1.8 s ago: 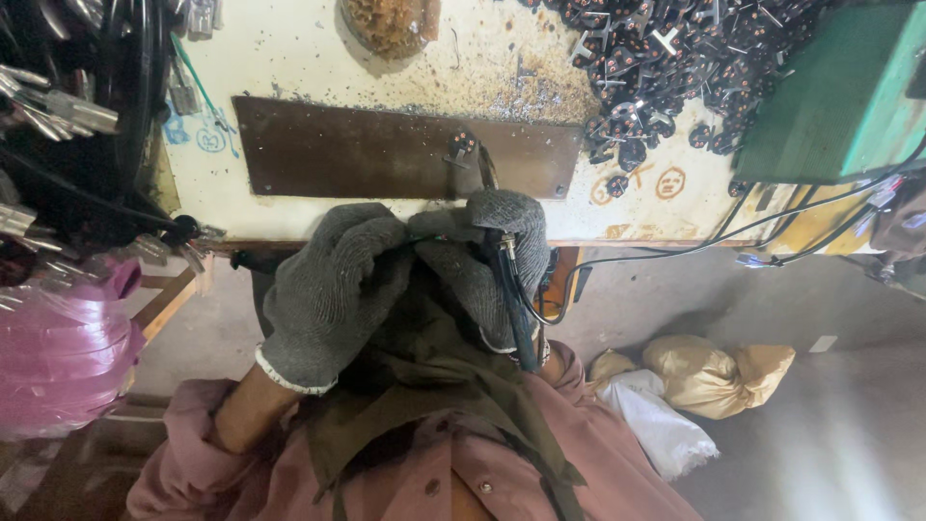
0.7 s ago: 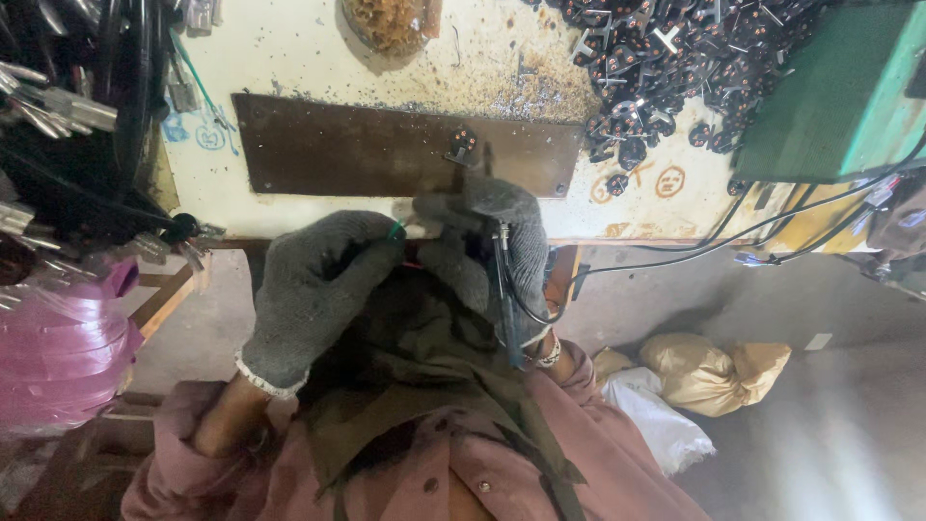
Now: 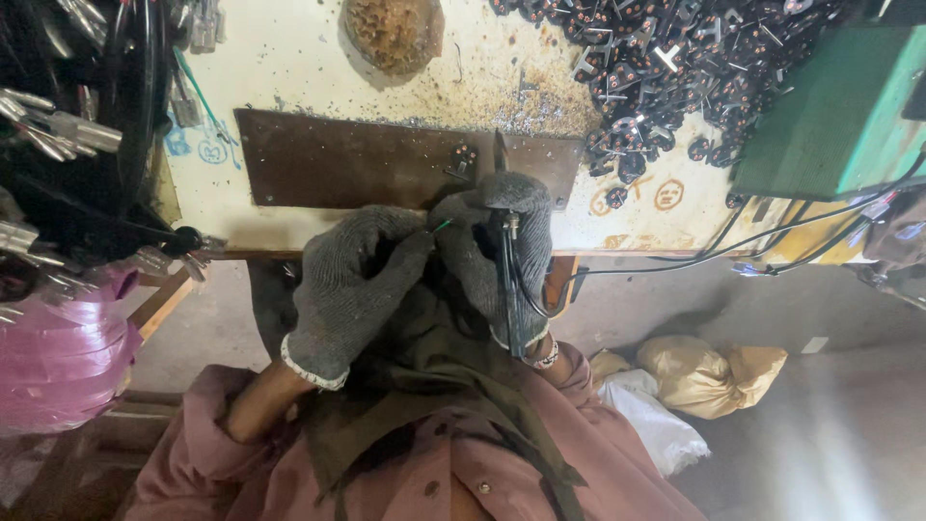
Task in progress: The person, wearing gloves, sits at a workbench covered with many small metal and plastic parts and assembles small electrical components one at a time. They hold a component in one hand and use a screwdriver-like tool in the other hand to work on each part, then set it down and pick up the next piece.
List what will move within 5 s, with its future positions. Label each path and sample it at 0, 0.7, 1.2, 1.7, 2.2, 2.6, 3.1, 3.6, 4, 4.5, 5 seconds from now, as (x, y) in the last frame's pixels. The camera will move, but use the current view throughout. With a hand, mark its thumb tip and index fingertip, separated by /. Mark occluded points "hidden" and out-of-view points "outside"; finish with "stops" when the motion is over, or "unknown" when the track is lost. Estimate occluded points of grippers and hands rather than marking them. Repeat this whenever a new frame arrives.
blue-handled soldering iron: (508, 243) (511, 235) (534, 227) (511, 251) (504, 272) (488, 261) (488, 256) (489, 252) (477, 266) (485, 256) (545, 250)
small black connector with metal T-tab: (462, 161) (458, 174) (455, 169) (416, 173) stops
cable with green and red wires: (437, 229) (423, 222) (403, 190) (403, 199) (410, 185) (418, 184) hidden hidden hidden hidden hidden
left hand: (414, 239)/(411, 228) (407, 242)/(401, 223) (401, 204)/(386, 197) (394, 207)/(388, 194) (403, 202)/(394, 190) (407, 202)/(400, 186) (416, 195)/(409, 181) (415, 191)/(399, 192) (416, 205)/(404, 189) (414, 193)/(403, 190) (412, 195)/(406, 183)
right hand: (456, 229)/(488, 196) (442, 236)/(459, 201) (476, 201)/(492, 189) (450, 206)/(466, 185) (467, 237)/(475, 208) (453, 240)/(462, 219) (454, 236)/(463, 216) (452, 239)/(458, 214) (446, 248)/(454, 220) (444, 242)/(456, 210) (514, 214)/(511, 199)

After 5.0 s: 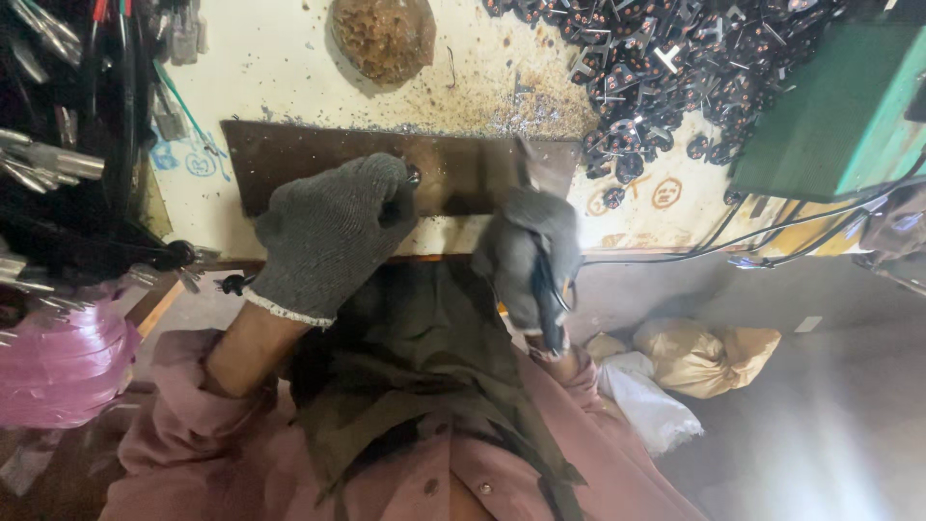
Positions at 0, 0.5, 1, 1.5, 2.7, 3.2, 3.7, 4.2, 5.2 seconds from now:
blue-handled soldering iron: (541, 252) (488, 262) (507, 249) (494, 270) (508, 249) (479, 237) (479, 228) (483, 221) (476, 282)
small black connector with metal T-tab: (411, 177) (409, 172) (416, 174) (385, 181) (355, 150) (418, 191) hidden hidden (420, 191)
cable with green and red wires: hidden (418, 219) (415, 220) (413, 222) (392, 199) (420, 229) (419, 189) stops
left hand: (406, 197)/(399, 186) (400, 175)/(380, 188) (410, 176)/(393, 190) (397, 234)/(393, 221) (380, 197)/(368, 189) (406, 229)/(407, 209) (406, 203)/(398, 191) (406, 195)/(400, 189) (408, 211)/(401, 196)
right hand: (510, 215)/(507, 199) (439, 209)/(437, 192) (450, 230)/(463, 205) (448, 239)/(447, 220) (454, 209)/(462, 188) (427, 217)/(439, 189) (420, 211)/(436, 180) (421, 207)/(435, 172) (440, 265)/(456, 250)

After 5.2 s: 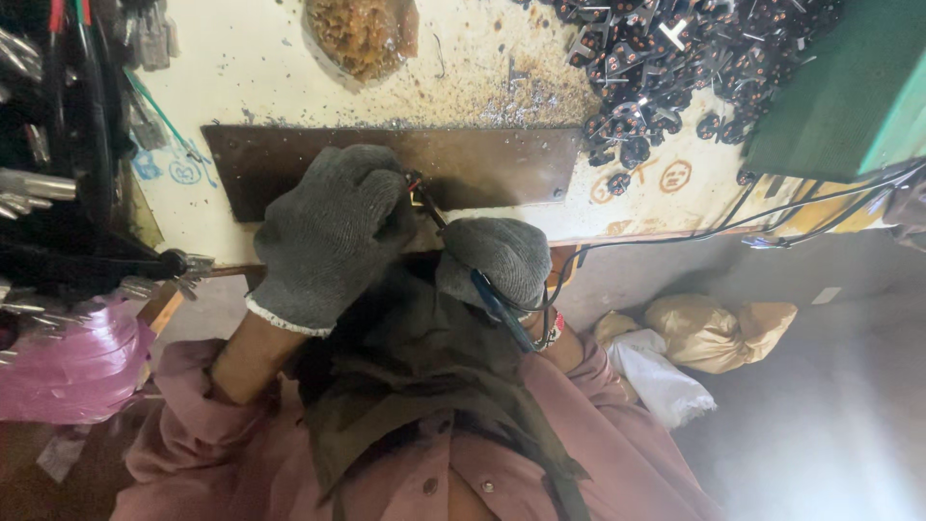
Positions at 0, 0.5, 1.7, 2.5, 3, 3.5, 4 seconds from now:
blue-handled soldering iron: (476, 275) (483, 262) (494, 266) (615, 158) (552, 234) (495, 234) (542, 210)
small black connector with metal T-tab: (414, 185) (414, 183) (417, 187) (379, 182) stops
cable with green and red wires: (411, 187) (411, 180) (408, 183) (373, 179) stops
left hand: (403, 205)/(394, 191) (406, 193)/(393, 193) (403, 195)/(394, 189) (365, 187)/(361, 200) (368, 192)/(358, 198) (361, 184)/(358, 195) (366, 190)/(362, 189)
right hand: (440, 259)/(455, 243) (449, 249)/(459, 226) (449, 243)/(465, 229) (552, 117)/(596, 92) (464, 194)/(506, 169) (470, 213)/(468, 172) (486, 183)/(497, 161)

